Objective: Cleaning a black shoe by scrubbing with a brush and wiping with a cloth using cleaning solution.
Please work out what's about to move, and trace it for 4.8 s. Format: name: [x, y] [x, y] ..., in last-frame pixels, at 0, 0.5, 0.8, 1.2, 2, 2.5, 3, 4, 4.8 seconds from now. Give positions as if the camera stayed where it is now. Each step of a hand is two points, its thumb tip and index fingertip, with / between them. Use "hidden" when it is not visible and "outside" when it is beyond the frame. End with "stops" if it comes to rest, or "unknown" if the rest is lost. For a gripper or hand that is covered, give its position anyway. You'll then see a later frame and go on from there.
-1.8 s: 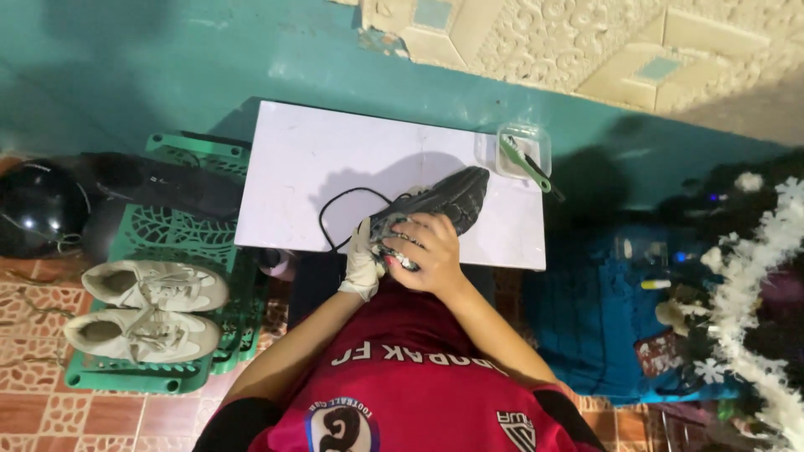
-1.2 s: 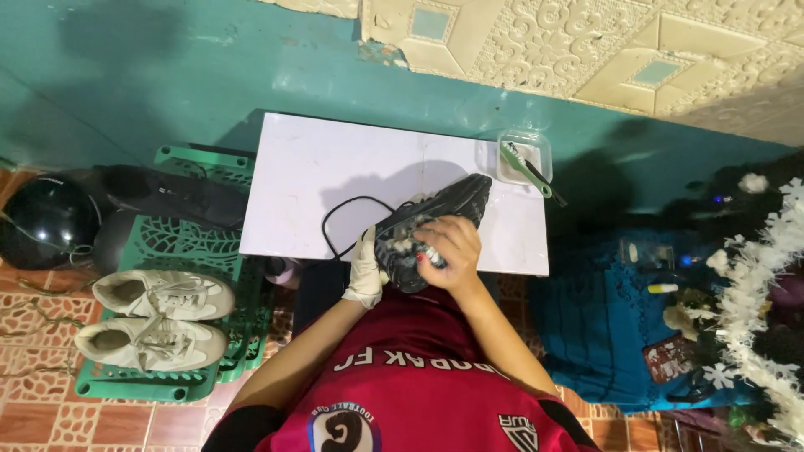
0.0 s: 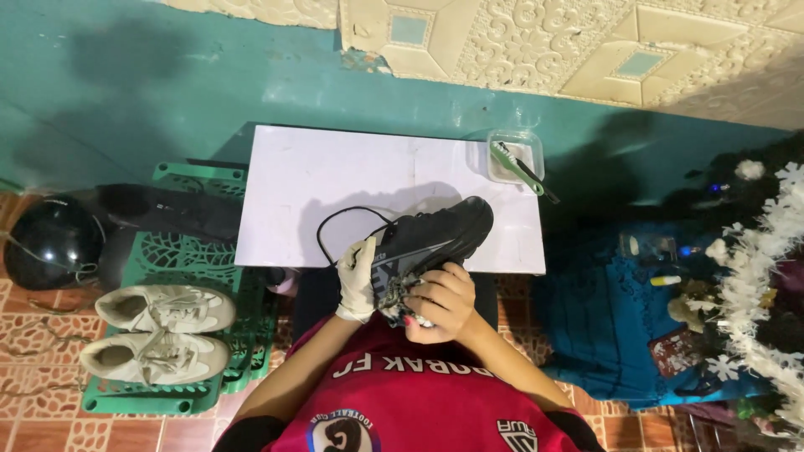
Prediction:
black sneaker: [427, 245] [427, 254] [427, 253] [432, 250] [426, 263] [434, 262] [431, 262] [433, 254] [415, 256]
gray and white patterned cloth: [401, 299] [482, 228] [472, 231] [420, 302] [428, 240] [472, 213] [461, 233] [437, 288] [420, 242]
left hand: [375, 233]/[377, 249] [382, 239]/[383, 248] [384, 238]/[383, 244] [385, 245]/[386, 253] [386, 253]/[387, 259] [390, 251]/[389, 265] [389, 251]/[391, 265] [385, 251]/[383, 272] [366, 239]/[374, 237]
right hand: [404, 317]/[408, 308] [491, 224]/[488, 227] [473, 233]/[475, 239] [423, 303]/[430, 306] [432, 232]/[438, 242] [484, 198]/[486, 211] [482, 221]/[477, 236] [448, 282]/[447, 285] [420, 234]/[426, 240]

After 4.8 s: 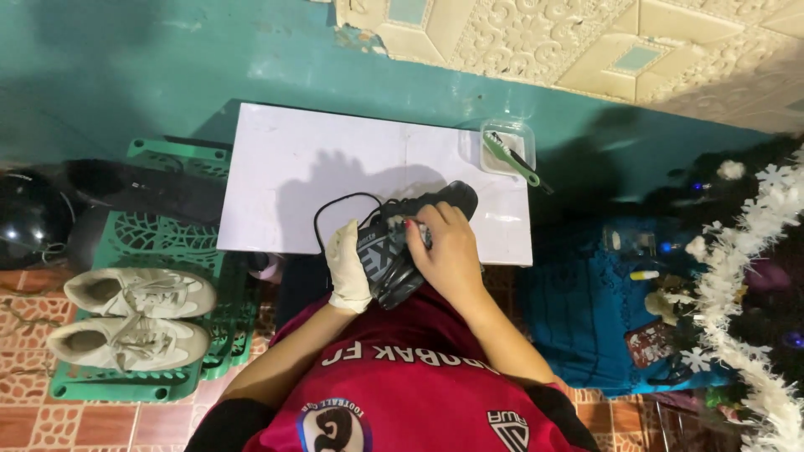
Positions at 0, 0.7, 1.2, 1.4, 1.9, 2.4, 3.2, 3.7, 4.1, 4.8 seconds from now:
black sneaker: [404, 245] [398, 212] [428, 192] [413, 203] [409, 211] [424, 225] [435, 237] [390, 214] [370, 210] [380, 210]
gray and white patterned cloth: [412, 231] [421, 295] [393, 214] [401, 254] [450, 223] [458, 215] [446, 194] [419, 216] [382, 183] [450, 173]
left hand: [355, 226]/[363, 224] [337, 199]/[365, 220] [371, 223]/[410, 210] [374, 233]/[403, 221] [403, 257]/[414, 251] [450, 250]/[447, 249] [425, 264]/[424, 272] [380, 236]/[398, 247] [368, 233]/[372, 235] [361, 247]/[358, 243]
right hand: [412, 223]/[418, 229] [419, 318]/[423, 299] [384, 255]/[395, 242] [381, 277]/[391, 270] [449, 249]/[457, 228] [443, 210]/[446, 207] [448, 181]/[446, 192] [430, 224]/[416, 203] [396, 178]/[386, 163] [463, 175]/[461, 168]

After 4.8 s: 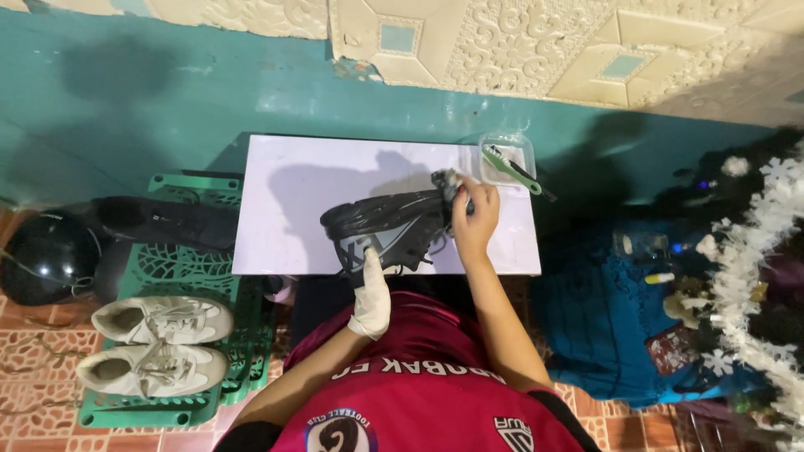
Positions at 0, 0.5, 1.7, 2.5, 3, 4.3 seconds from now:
black sneaker: [387, 229] [385, 239] [400, 236] [402, 237] [402, 237] [376, 230]
gray and white patterned cloth: [451, 188] [419, 239] [455, 209] [447, 213] [441, 233] [464, 197]
left hand: [370, 266]/[367, 261] [391, 266]/[363, 247] [389, 267]/[364, 252] [393, 269]/[368, 255] [395, 270]/[370, 258] [399, 255]/[376, 265]
right hand: [463, 190]/[461, 183] [401, 227]/[409, 234] [449, 190]/[454, 206] [445, 203]/[451, 216] [432, 224]/[438, 242] [467, 174]/[474, 181]

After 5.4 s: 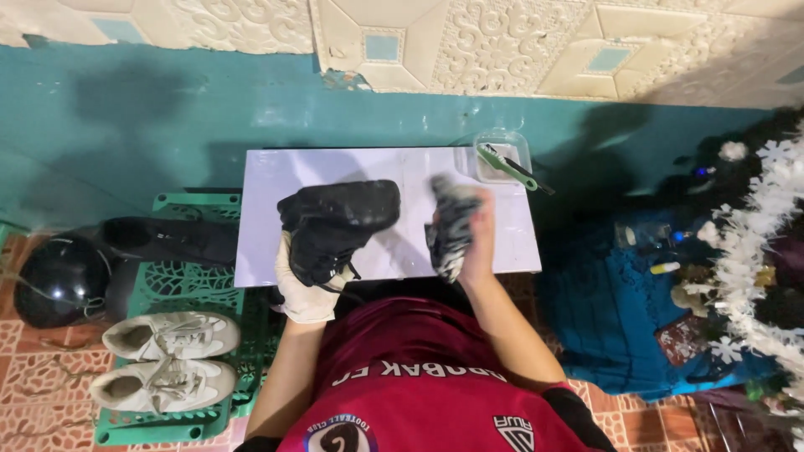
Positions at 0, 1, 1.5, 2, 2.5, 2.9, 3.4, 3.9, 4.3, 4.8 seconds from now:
black sneaker: [337, 226] [396, 258] [369, 230] [354, 249] [329, 213] [324, 209] [400, 234] [389, 237] [376, 255] [398, 231]
gray and white patterned cloth: [451, 227] [509, 205] [417, 312] [456, 206] [449, 210] [399, 218] [445, 192] [417, 199] [401, 227] [430, 216]
left hand: [292, 232]/[319, 232] [340, 254]/[341, 254] [330, 245]/[360, 232] [316, 229]/[335, 233] [286, 244]/[300, 246] [306, 252]/[310, 259] [370, 252]/[374, 255] [383, 270]/[382, 266] [377, 273]/[341, 214] [422, 242]/[379, 192]
right hand: [475, 209]/[470, 191] [515, 202]/[498, 191] [440, 346]/[417, 303] [474, 187]/[463, 209] [451, 179]/[466, 176] [388, 236]/[382, 218] [443, 193]/[460, 136] [400, 203]/[409, 173] [390, 242]/[392, 207] [441, 217]/[426, 184]

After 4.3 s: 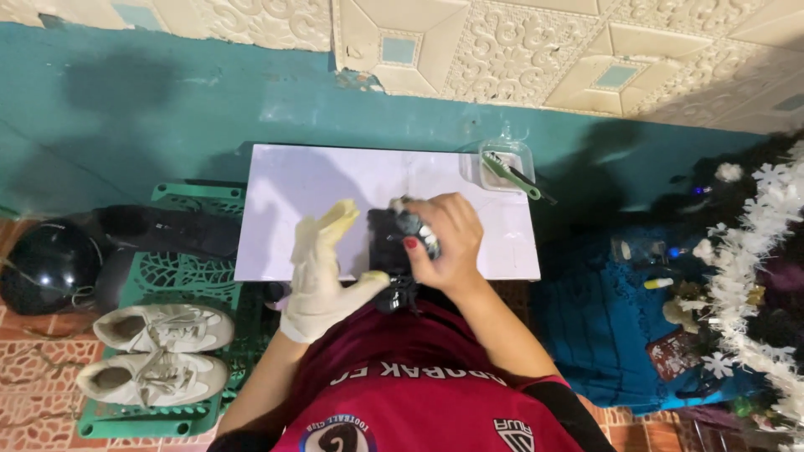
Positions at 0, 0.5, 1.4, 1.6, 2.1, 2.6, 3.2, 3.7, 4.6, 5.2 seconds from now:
black sneaker: [389, 255] [409, 233] [439, 247] [432, 253] [435, 254] [438, 255] [428, 264] [419, 271] [409, 260] [409, 260]
gray and white patterned cloth: [416, 229] [449, 218] [494, 229] [454, 227] [409, 241] [490, 258] [405, 243] [436, 241] [423, 236] [426, 235]
left hand: [387, 273]/[355, 213] [432, 245]/[392, 193] [451, 258]/[427, 215] [462, 261]/[440, 222] [445, 254]/[428, 221] [459, 256]/[436, 224] [431, 250]/[419, 235] [443, 258]/[422, 239] [428, 249]/[402, 225] [425, 251]/[396, 224]
right hand: [405, 242]/[406, 208] [462, 219]/[445, 186] [498, 186]/[489, 198] [436, 232]/[446, 201] [383, 292]/[391, 264] [535, 225]/[499, 256] [404, 249]/[410, 255] [445, 209]/[443, 227] [423, 194]/[435, 230] [429, 191]/[429, 222]

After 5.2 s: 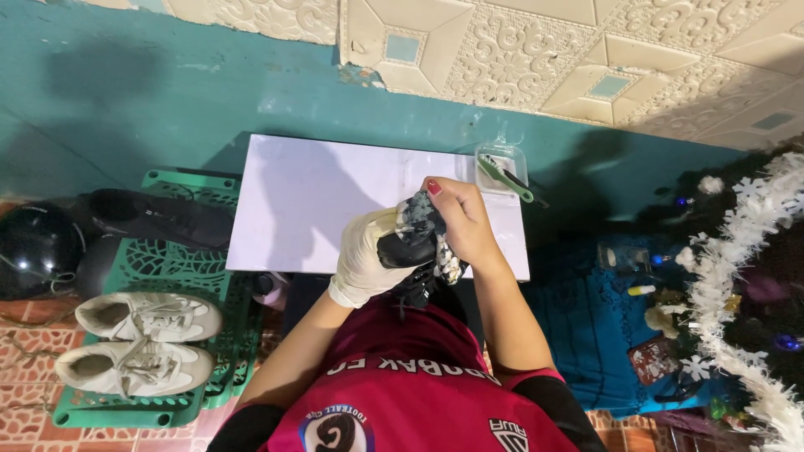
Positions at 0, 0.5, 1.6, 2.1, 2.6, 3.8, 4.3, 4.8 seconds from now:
black sneaker: [408, 251] [407, 248] [405, 250] [402, 251] [400, 246] [416, 205] [395, 206] [393, 174]
gray and white patterned cloth: [427, 226] [428, 220] [431, 215] [426, 210] [417, 206] [430, 248] [407, 157] [416, 217]
left hand: [424, 243]/[397, 215] [421, 243]/[392, 213] [417, 249]/[383, 214] [414, 254]/[378, 218] [411, 250]/[373, 211] [441, 186]/[436, 151] [406, 123]/[415, 116] [388, 114]/[388, 113]
right hand: [432, 183]/[430, 213] [432, 178]/[422, 204] [431, 172]/[414, 194] [428, 170]/[413, 196] [421, 181]/[416, 177] [467, 233]/[434, 229] [406, 166]/[405, 135] [403, 228]/[403, 212]

